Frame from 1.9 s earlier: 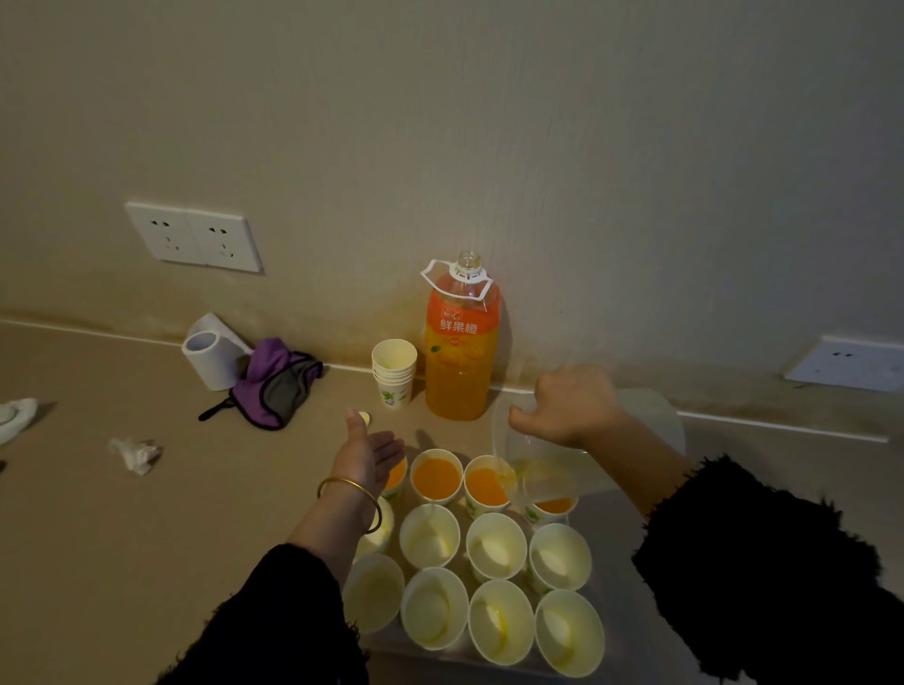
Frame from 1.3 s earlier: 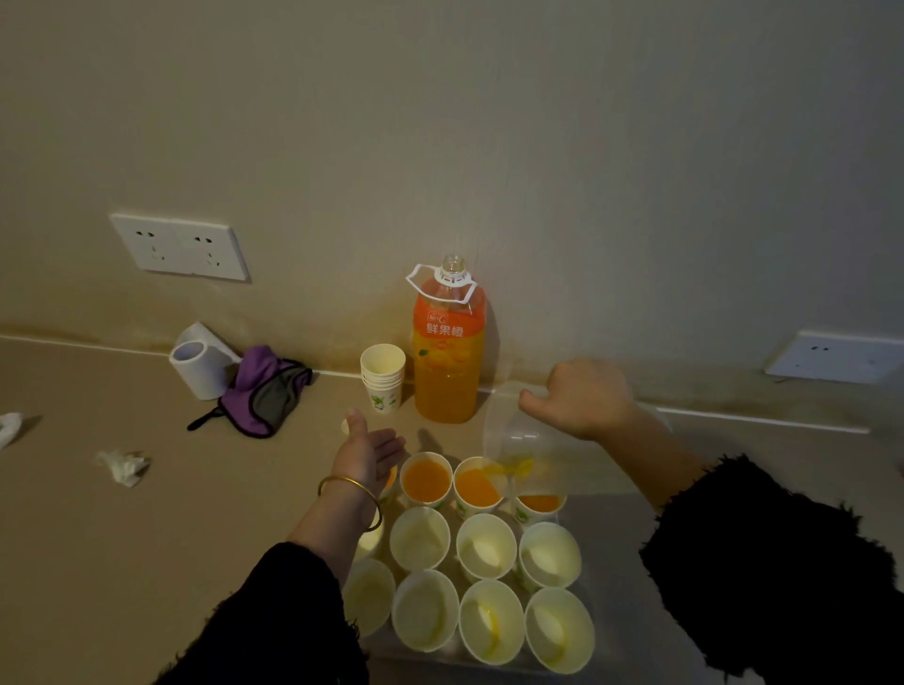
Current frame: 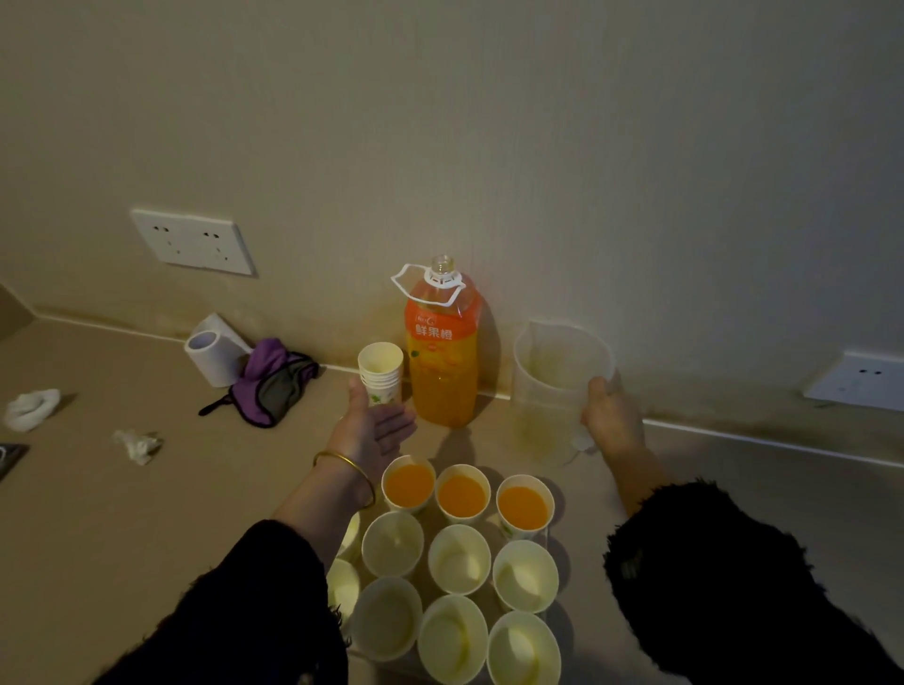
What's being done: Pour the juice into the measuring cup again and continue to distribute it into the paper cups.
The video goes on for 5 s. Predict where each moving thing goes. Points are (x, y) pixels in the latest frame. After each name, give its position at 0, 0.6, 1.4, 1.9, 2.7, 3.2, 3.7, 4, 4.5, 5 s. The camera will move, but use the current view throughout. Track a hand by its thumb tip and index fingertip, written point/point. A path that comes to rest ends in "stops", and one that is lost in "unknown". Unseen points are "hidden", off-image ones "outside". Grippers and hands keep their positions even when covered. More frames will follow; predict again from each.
large orange juice bottle: (444, 352) (444, 352) (435, 350) (438, 349) (436, 344) (443, 325) (439, 310) (454, 310) (446, 339) (435, 361)
left hand: (356, 378)/(411, 409) (361, 377)/(413, 409) (354, 329)/(397, 359) (365, 319)/(406, 351) (369, 313)/(410, 345) (435, 356)/(405, 307) (438, 347)/(409, 282) (453, 340)/(430, 256) (457, 377)/(447, 282) (439, 393)/(442, 303)
right hand: (595, 377)/(591, 396) (593, 326)/(624, 327) (400, 280)/(397, 261) (414, 288)/(413, 280) (419, 239)/(416, 243) (414, 149)/(415, 157) (433, 64)/(434, 70) (474, 77)/(472, 124) (449, 285)/(502, 212) (468, 315)/(527, 268)

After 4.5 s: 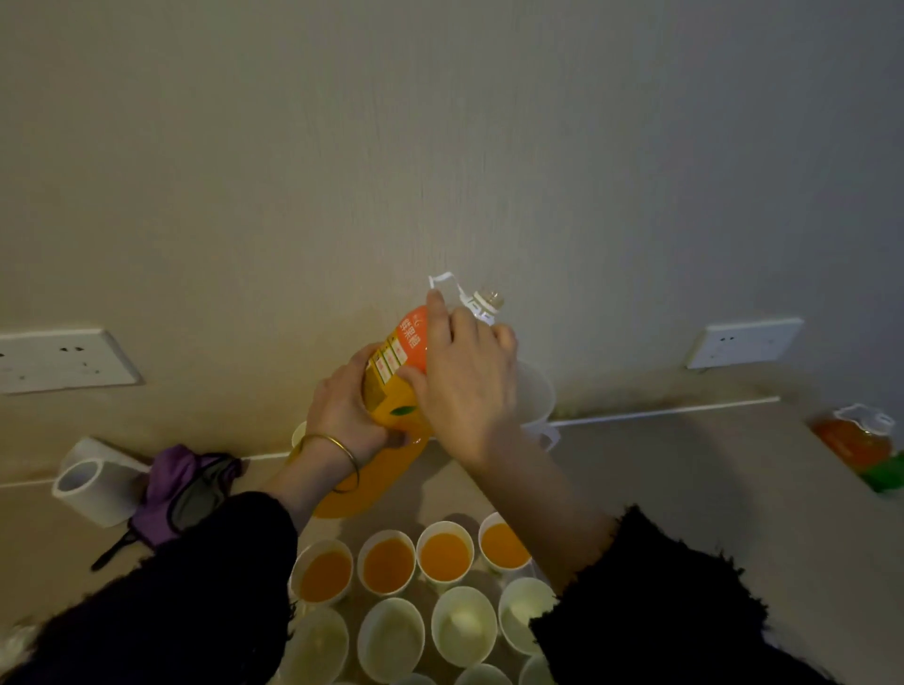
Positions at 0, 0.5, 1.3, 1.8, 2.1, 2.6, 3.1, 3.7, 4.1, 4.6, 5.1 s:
large orange juice bottle: (391, 403) (386, 427) (387, 424) (382, 423) (381, 421) (383, 420) stops
left hand: (419, 442)/(383, 347) (400, 462)/(379, 368) (394, 452)/(386, 362) (388, 452)/(383, 361) (387, 449)/(383, 358) (387, 449)/(388, 358) stops
right hand: (397, 358)/(433, 278) (417, 379)/(462, 320) (432, 380)/(477, 331) (429, 380)/(473, 334) (431, 379)/(476, 336) (435, 379)/(480, 337) stops

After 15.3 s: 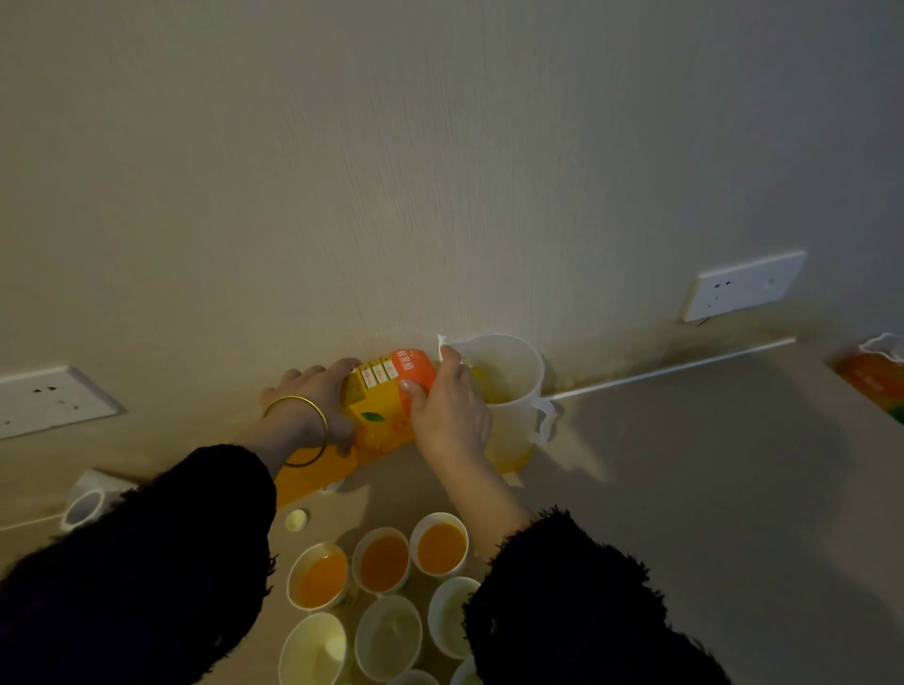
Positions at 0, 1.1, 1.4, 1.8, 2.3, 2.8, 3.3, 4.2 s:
left hand: (350, 453)/(355, 360) (349, 453)/(354, 360) (350, 453)/(355, 360) (349, 454)/(354, 361) (350, 453)/(355, 360) (350, 452)/(355, 360) (349, 453)/(356, 360) (371, 449)/(356, 351)
right hand: (408, 372)/(451, 332) (409, 372)/(451, 335) (408, 373)/(452, 335) (409, 373)/(451, 336) (410, 373)/(452, 334) (411, 373)/(453, 334) (412, 372)/(454, 334) (409, 321)/(437, 297)

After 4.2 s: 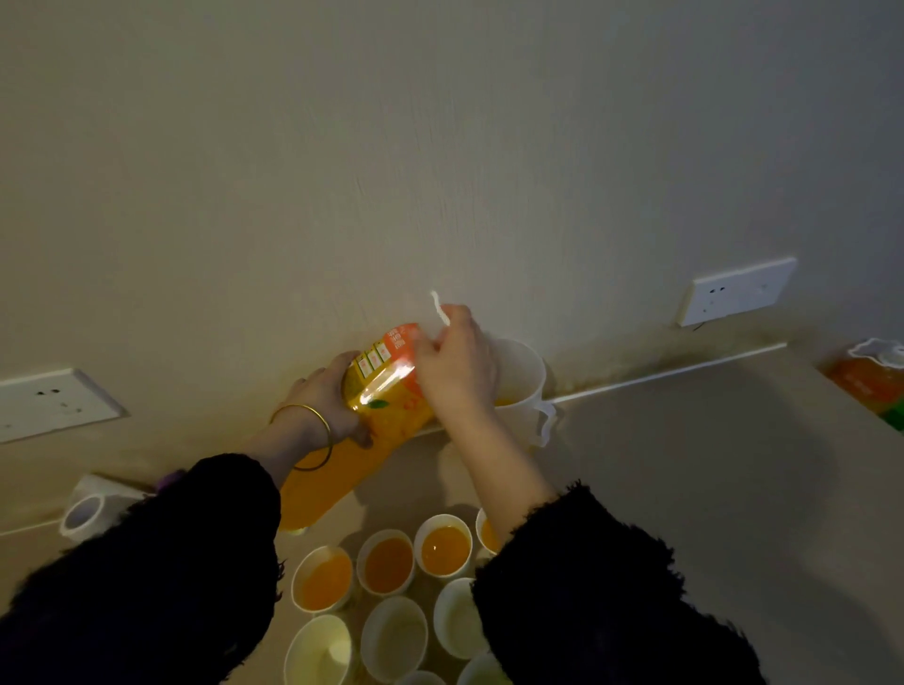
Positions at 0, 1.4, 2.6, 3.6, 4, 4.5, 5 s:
translucent plastic measuring cup: (517, 401) (517, 401) (498, 411) (514, 407) (447, 456) (358, 531) (346, 546)
large orange juice bottle: (367, 412) (339, 421) (358, 417) stops
left hand: (378, 451)/(362, 354) (222, 432)/(216, 425) (287, 495)/(329, 493) (278, 566)/(333, 556) (237, 597)/(293, 582) (180, 654)/(246, 628) (182, 676)/(245, 650)
right hand: (417, 324)/(444, 301) (296, 302)/(290, 298) (516, 370)/(547, 373) (552, 347)/(560, 382) (482, 336)/(501, 369) (369, 412)/(415, 437) (327, 461)/(379, 465)

